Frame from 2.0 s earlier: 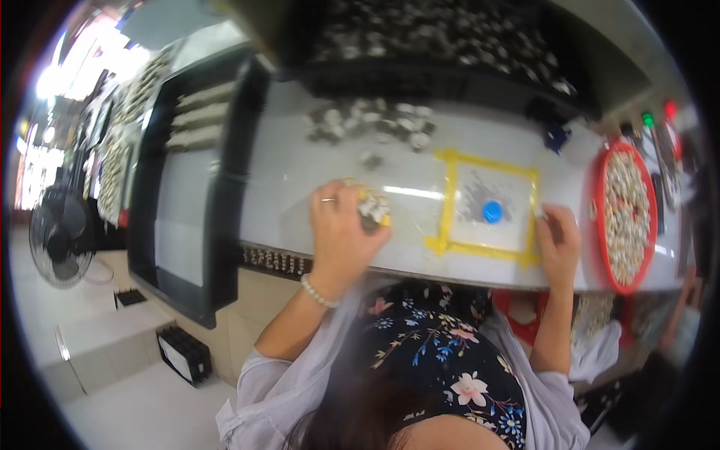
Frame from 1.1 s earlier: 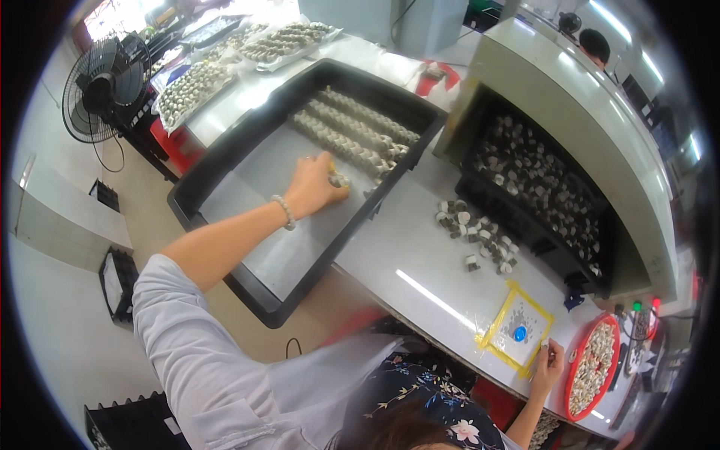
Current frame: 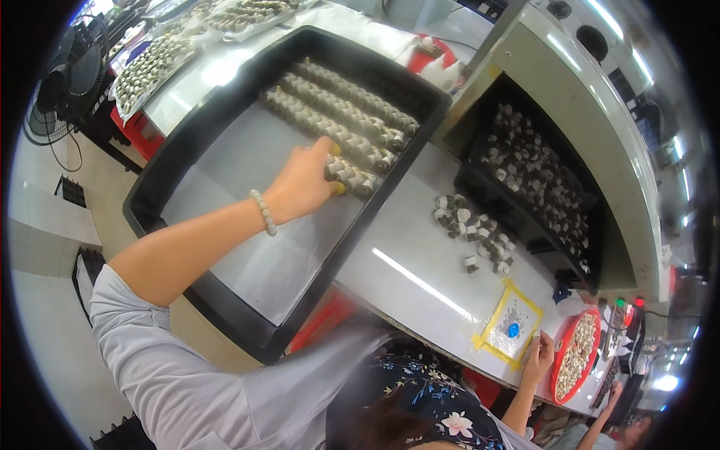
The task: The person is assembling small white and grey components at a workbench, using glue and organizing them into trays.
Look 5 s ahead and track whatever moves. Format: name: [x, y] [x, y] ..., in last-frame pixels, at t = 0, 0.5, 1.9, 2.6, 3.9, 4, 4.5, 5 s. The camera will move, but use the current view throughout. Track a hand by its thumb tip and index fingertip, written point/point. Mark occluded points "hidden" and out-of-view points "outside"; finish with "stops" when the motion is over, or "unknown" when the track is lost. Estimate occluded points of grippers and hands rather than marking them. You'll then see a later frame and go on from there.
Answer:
bunch of assembled white and grey figurines: [347, 174] [413, 166] stops
grey and white figurine base: [470, 264] [470, 264] [489, 328] [494, 335] [445, 277] [444, 277] [437, 277] [437, 277]
white and gold figurine top: [537, 335] [534, 332] [511, 327] [509, 340] [451, 268] stops
handful of white and gold figurine tops: hidden hidden hidden hidden hidden [573, 349] [580, 353] [551, 340]
grey and white figurine base: hidden hidden [487, 257] [487, 257] [487, 257] [487, 257] [473, 275] [462, 294]
left hand: [339, 188]/[331, 155] [308, 179]/[311, 131] [477, 337]/[486, 318] [488, 329]/[491, 330] [446, 282]/[461, 260] [473, 286]/[493, 267] [474, 280]/[485, 271] [458, 302]/[470, 292]
right hand: [537, 339]/[541, 332] [526, 339]/[532, 333] [510, 336]/[514, 326] [509, 347]/[512, 334] [563, 346]/[576, 339] [564, 347]/[573, 342] [577, 344]/[585, 338] [540, 335]/[548, 323]

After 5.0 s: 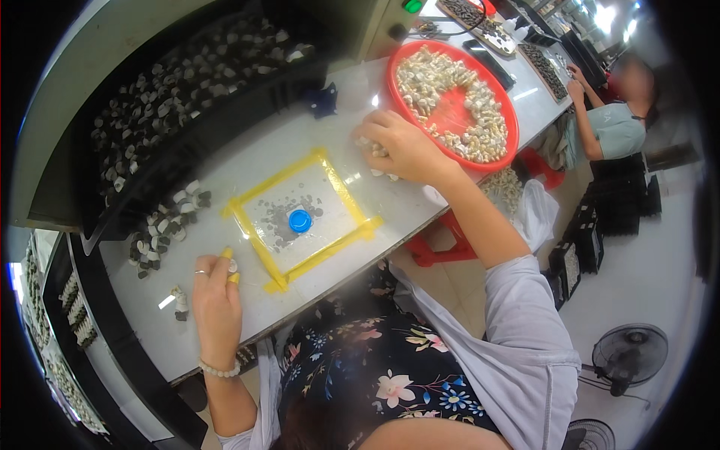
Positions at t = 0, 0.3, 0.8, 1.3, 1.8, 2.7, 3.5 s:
grey and white figurine base: [231, 265] [235, 265] [266, 271] [281, 262] stops
white and gold figurine top: hidden hidden hidden [342, 210] [335, 222] [300, 222] [298, 252]
left hand: [231, 280]/[229, 259] [239, 273]/[229, 259] [278, 277]/[267, 246] [284, 274]/[274, 247] [281, 274]/[273, 253] [282, 275]/[275, 255] [286, 273]/[281, 256]
right hand: [371, 155]/[361, 136] [374, 158]/[367, 133] [385, 176]/[373, 171] [357, 214]/[349, 203] [347, 228]/[331, 213] [314, 228]/[301, 219] [309, 259]/[288, 243]

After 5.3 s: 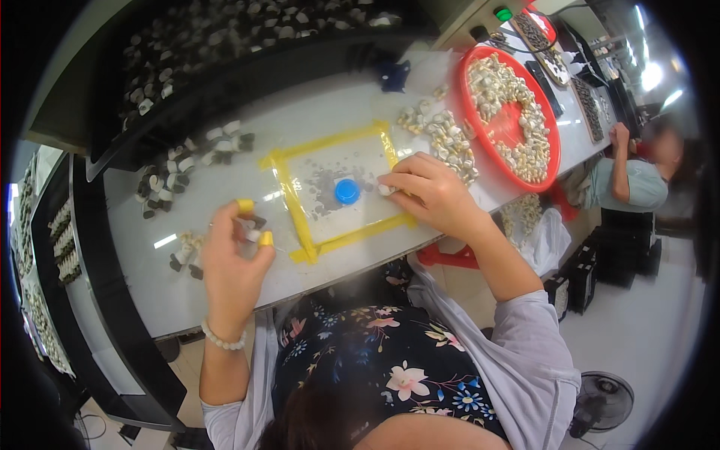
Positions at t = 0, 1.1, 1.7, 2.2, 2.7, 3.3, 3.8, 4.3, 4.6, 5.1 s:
grey and white figurine base: [253, 228] [305, 235] [326, 229] [332, 235] [288, 266] [212, 269] stops
white and gold figurine top: [386, 188] [347, 193] [355, 199] [347, 226] [296, 252] [216, 247] stops
grey and white figurine base: hidden hidden hidden hidden hidden hidden hidden hidden [214, 201] [305, 236]
white and gold figurine top: hidden hidden hidden hidden hidden [409, 151] [393, 182] [376, 195] [352, 190] [345, 193]
left hand: [261, 243]/[250, 211] [305, 249]/[298, 221] [321, 247]/[314, 221] [329, 250]/[320, 225] [290, 280]/[281, 263] [200, 264]/[180, 242] [187, 201]/[186, 182] [176, 202]/[173, 172] [210, 216]/[202, 185] [299, 244]/[301, 217]
right hand: [394, 197]/[389, 179] [359, 201]/[348, 186] [365, 211]/[350, 189] [358, 236]/[338, 214] [404, 161]/[401, 146] [416, 157]/[415, 144] [404, 195]/[397, 182] [383, 204]/[376, 185] [364, 200]/[355, 185] [358, 202]/[348, 188]

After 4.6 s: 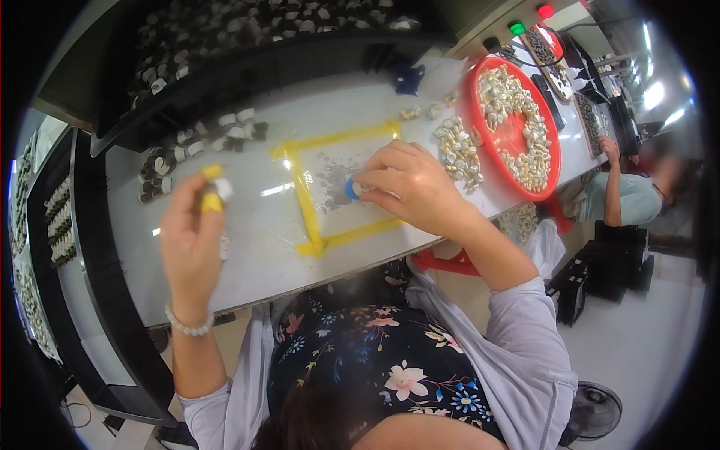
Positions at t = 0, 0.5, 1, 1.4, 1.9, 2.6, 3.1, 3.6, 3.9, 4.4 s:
grey and white figurine base: [219, 189] [310, 230] [330, 227] [334, 232] [299, 263] [237, 262] stops
white and gold figurine top: [359, 187] [352, 189] [354, 213] [349, 225] [305, 248] [243, 242] stops
grey and white figurine base: hidden hidden hidden hidden hidden hidden [212, 173] [282, 277] hidden hidden
white and gold figurine top: hidden hidden hidden hidden hidden [395, 183] [395, 187] [355, 191] [354, 184] [359, 187]
left hand: [214, 204]/[208, 172] [305, 237]/[307, 210] [325, 237]/[324, 216] [328, 241]/[329, 223] [297, 279]/[290, 265] [212, 173]/[212, 140] [205, 189]/[211, 160] [253, 250]/[251, 220] [268, 268]/[261, 247] [179, 218]/[171, 197]
right hand: [371, 197]/[363, 181] [365, 199]/[356, 184] [366, 226]/[353, 201] [358, 238]/[342, 215] [408, 163]/[399, 147] [399, 189]/[394, 174] [401, 197]/[394, 179] [366, 201]/[359, 185] [362, 193]/[355, 178] [367, 193]/[360, 175]

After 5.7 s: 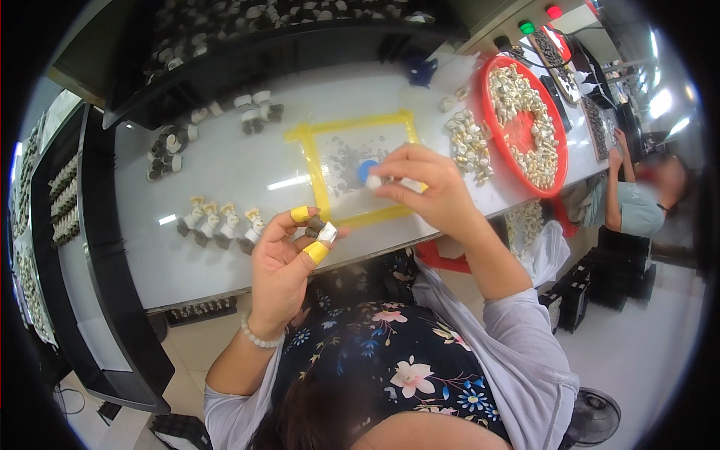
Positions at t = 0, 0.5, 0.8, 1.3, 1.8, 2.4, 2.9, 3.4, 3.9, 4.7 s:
grey and white figurine base: [323, 231] [329, 230] [336, 224] [343, 219] [342, 224] [269, 244] [261, 249] hidden hidden hidden
white and gold figurine top: [375, 181] [377, 174] [378, 172] [368, 206] [355, 217] [276, 226] [268, 229] hidden hidden hidden
white and gold figurine top: hidden hidden hidden hidden hidden [376, 203] [414, 185] stops
bunch of five assembled white and grey figurines: hidden hidden hidden hidden hidden hidden hidden [226, 230] [235, 222] [247, 220]
left hand: [322, 246]/[313, 207] [329, 247]/[320, 214] [335, 241]/[322, 217] [337, 235]/[329, 214] [335, 238]/[332, 218] [275, 265]/[266, 259] [265, 252]/[237, 241] [250, 250]/[191, 213] [254, 241]/[210, 208] [258, 234]/[222, 201]
right hand: [379, 197]/[374, 176] [385, 181]/[381, 167] [387, 183]/[382, 167] [375, 215]/[366, 195] [365, 230]/[352, 207] [383, 230]/[371, 206] [417, 204]/[412, 181] stops

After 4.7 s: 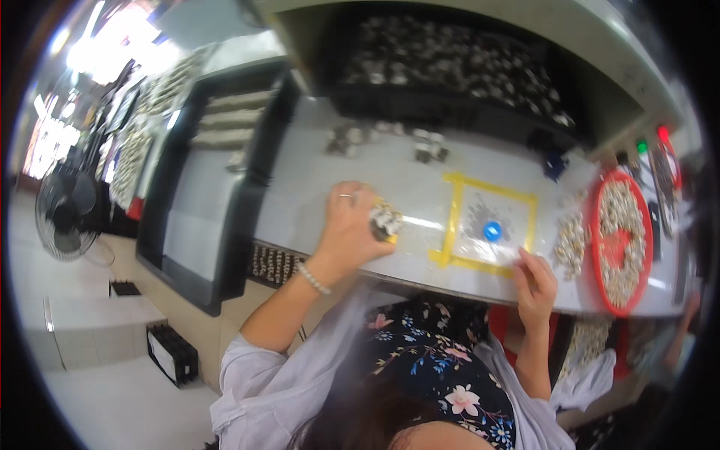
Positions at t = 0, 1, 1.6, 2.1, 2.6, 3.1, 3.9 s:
bunch of five assembled white and grey figurines: [385, 222] [218, 164] [220, 157] [213, 158] [221, 158] hidden hidden
left hand: [386, 236]/[374, 197] [223, 167]/[205, 161] [219, 152]/[213, 154] [207, 179]/[201, 156] [209, 168]/[204, 154] [210, 161]/[206, 151] [357, 345]/[364, 324]
right hand: [516, 271]/[518, 251] [521, 267]/[523, 247] [526, 268]/[528, 248] [533, 263]/[535, 244] [538, 263]/[538, 247] [544, 250]/[543, 236] [551, 249]/[552, 235]

